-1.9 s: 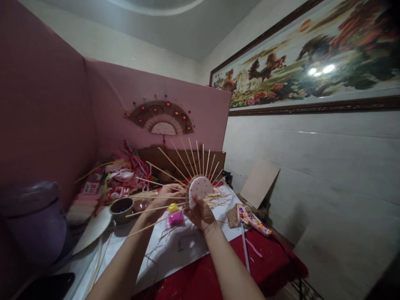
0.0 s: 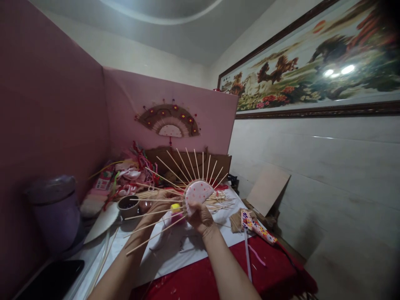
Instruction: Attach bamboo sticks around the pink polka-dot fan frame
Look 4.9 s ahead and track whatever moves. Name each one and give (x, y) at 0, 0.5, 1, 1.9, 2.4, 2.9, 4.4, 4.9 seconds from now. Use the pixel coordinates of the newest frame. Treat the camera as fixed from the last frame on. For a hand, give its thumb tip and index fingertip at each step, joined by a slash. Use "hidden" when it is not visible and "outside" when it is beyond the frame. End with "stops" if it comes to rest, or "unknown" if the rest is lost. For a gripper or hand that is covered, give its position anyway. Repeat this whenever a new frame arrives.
pink polka-dot fan frame with bamboo sticks: (198, 192) (195, 194) (201, 193) (198, 192) (201, 190) (211, 189) (169, 207) (168, 211)
thin jute twine: (156, 242) (148, 240) (141, 238) (137, 239) hidden hidden hidden hidden
right hand: (189, 205)/(189, 199) (188, 206)/(188, 199) (194, 203)/(197, 200) (196, 205)/(195, 200) (194, 205)/(194, 194) (201, 190)/(203, 188) unknown

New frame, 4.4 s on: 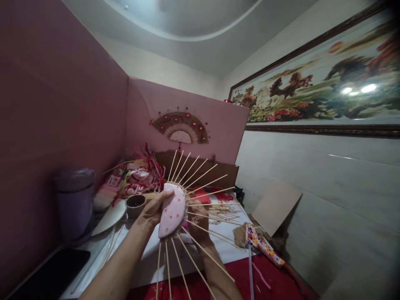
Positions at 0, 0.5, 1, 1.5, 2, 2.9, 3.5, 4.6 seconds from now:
pink polka-dot fan frame with bamboo sticks: (174, 210) (174, 213) (167, 213) (158, 222) (159, 220) (158, 218) (159, 218) (164, 220)
thin jute twine: hidden hidden hidden (202, 234) (227, 224) (246, 249) (240, 256) (200, 274)
left hand: (175, 194)/(176, 193) (177, 196)/(177, 195) (172, 196)/(171, 193) (164, 204)/(163, 200) (163, 201)/(163, 199) (162, 200)/(161, 197) (160, 198)/(160, 195) (166, 200)/(168, 198)

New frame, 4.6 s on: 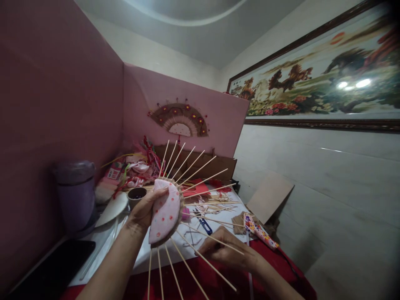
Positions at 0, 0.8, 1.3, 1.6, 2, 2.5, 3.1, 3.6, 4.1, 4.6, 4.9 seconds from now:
pink polka-dot fan frame with bamboo sticks: (168, 211) (171, 206) (175, 207) (176, 207) (178, 206) (173, 203) (174, 200) (176, 199) (176, 195) stops
thin jute twine: (203, 258) (222, 274) (225, 268) (231, 257) (249, 240) (230, 271) hidden hidden (205, 231) (238, 254) (247, 256)
left hand: (168, 191)/(170, 189) (170, 192)/(173, 185) (175, 197)/(179, 193) (175, 194)/(179, 191) (178, 195)/(181, 190) (171, 190)/(174, 185) (172, 188)/(176, 184) (177, 197)/(180, 189) (176, 189)/(180, 185) (175, 191)/(179, 188) (173, 190)/(176, 186)
right hand: (205, 255)/(197, 255) (210, 230)/(204, 225) (211, 222)/(206, 217) (217, 219)/(212, 215) (246, 201)/(248, 208) (223, 231)/(219, 232) (192, 243)/(184, 244) (198, 230)/(193, 226) (204, 229)/(197, 224) (230, 223)/(232, 228) (242, 222)/(244, 228)

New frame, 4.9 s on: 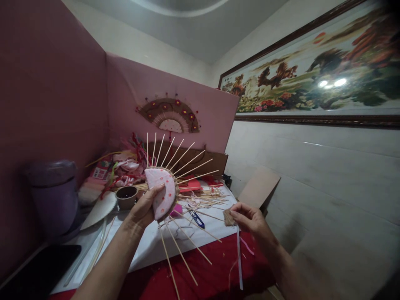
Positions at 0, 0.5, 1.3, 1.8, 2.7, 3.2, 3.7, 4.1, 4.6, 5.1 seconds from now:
pink polka-dot fan frame with bamboo sticks: (164, 191) (163, 190) (164, 191) (161, 188) (159, 189) (159, 188) (163, 187) (159, 183) (155, 184) (154, 183)
thin jute twine: (236, 246) (194, 229) (194, 228) (194, 227) (188, 235) (187, 230) (185, 226) (184, 223) (188, 231) (190, 233)
right hand: (231, 214)/(234, 220) (205, 241)/(199, 244) unknown

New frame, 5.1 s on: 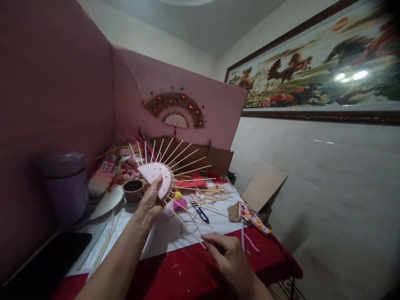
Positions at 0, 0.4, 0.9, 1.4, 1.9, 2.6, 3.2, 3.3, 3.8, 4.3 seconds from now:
pink polka-dot fan frame with bamboo sticks: (159, 177) (158, 175) (161, 178) (165, 179) (165, 175) (165, 177) (169, 176) (171, 177) (169, 179) (166, 179)
thin jute twine: (195, 227) (183, 233) (178, 230) (174, 228) (170, 226) (170, 224) (211, 249) (213, 248) (214, 246) (218, 264)
left hand: (164, 177)/(166, 177) (165, 177)/(168, 175) (167, 178)/(173, 176) (169, 179)/(176, 177) (170, 179)/(172, 173) (171, 181)/(172, 173) (172, 178)/(176, 175) (174, 179)/(178, 177) (173, 182)/(175, 179) (167, 181)/(171, 180)
right hand: (208, 243)/(199, 241) (194, 262)/(184, 267) (164, 272)/(162, 272) (160, 270)/(156, 263) (173, 250)/(168, 250) (177, 249)/(171, 245) (197, 205)/(193, 205) (201, 198)/(197, 197) (212, 198)/(209, 198) (212, 224)/(212, 229)

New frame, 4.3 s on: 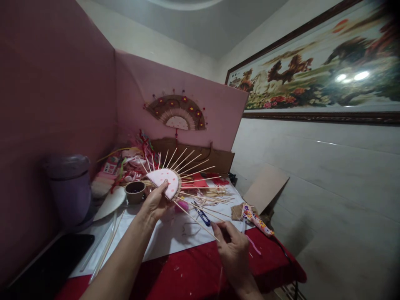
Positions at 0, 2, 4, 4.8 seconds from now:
pink polka-dot fan frame with bamboo sticks: (168, 181) (173, 179) (193, 203) (194, 217)
thin jute twine: (221, 267) (204, 247) hidden hidden
left hand: (169, 182)/(173, 181) (176, 182)/(179, 179) (190, 196)/(188, 187) (182, 188)/(178, 189)
right hand: (214, 225)/(214, 231) (197, 207)/(193, 197) (194, 183)/(192, 187) (192, 192)/(187, 196)

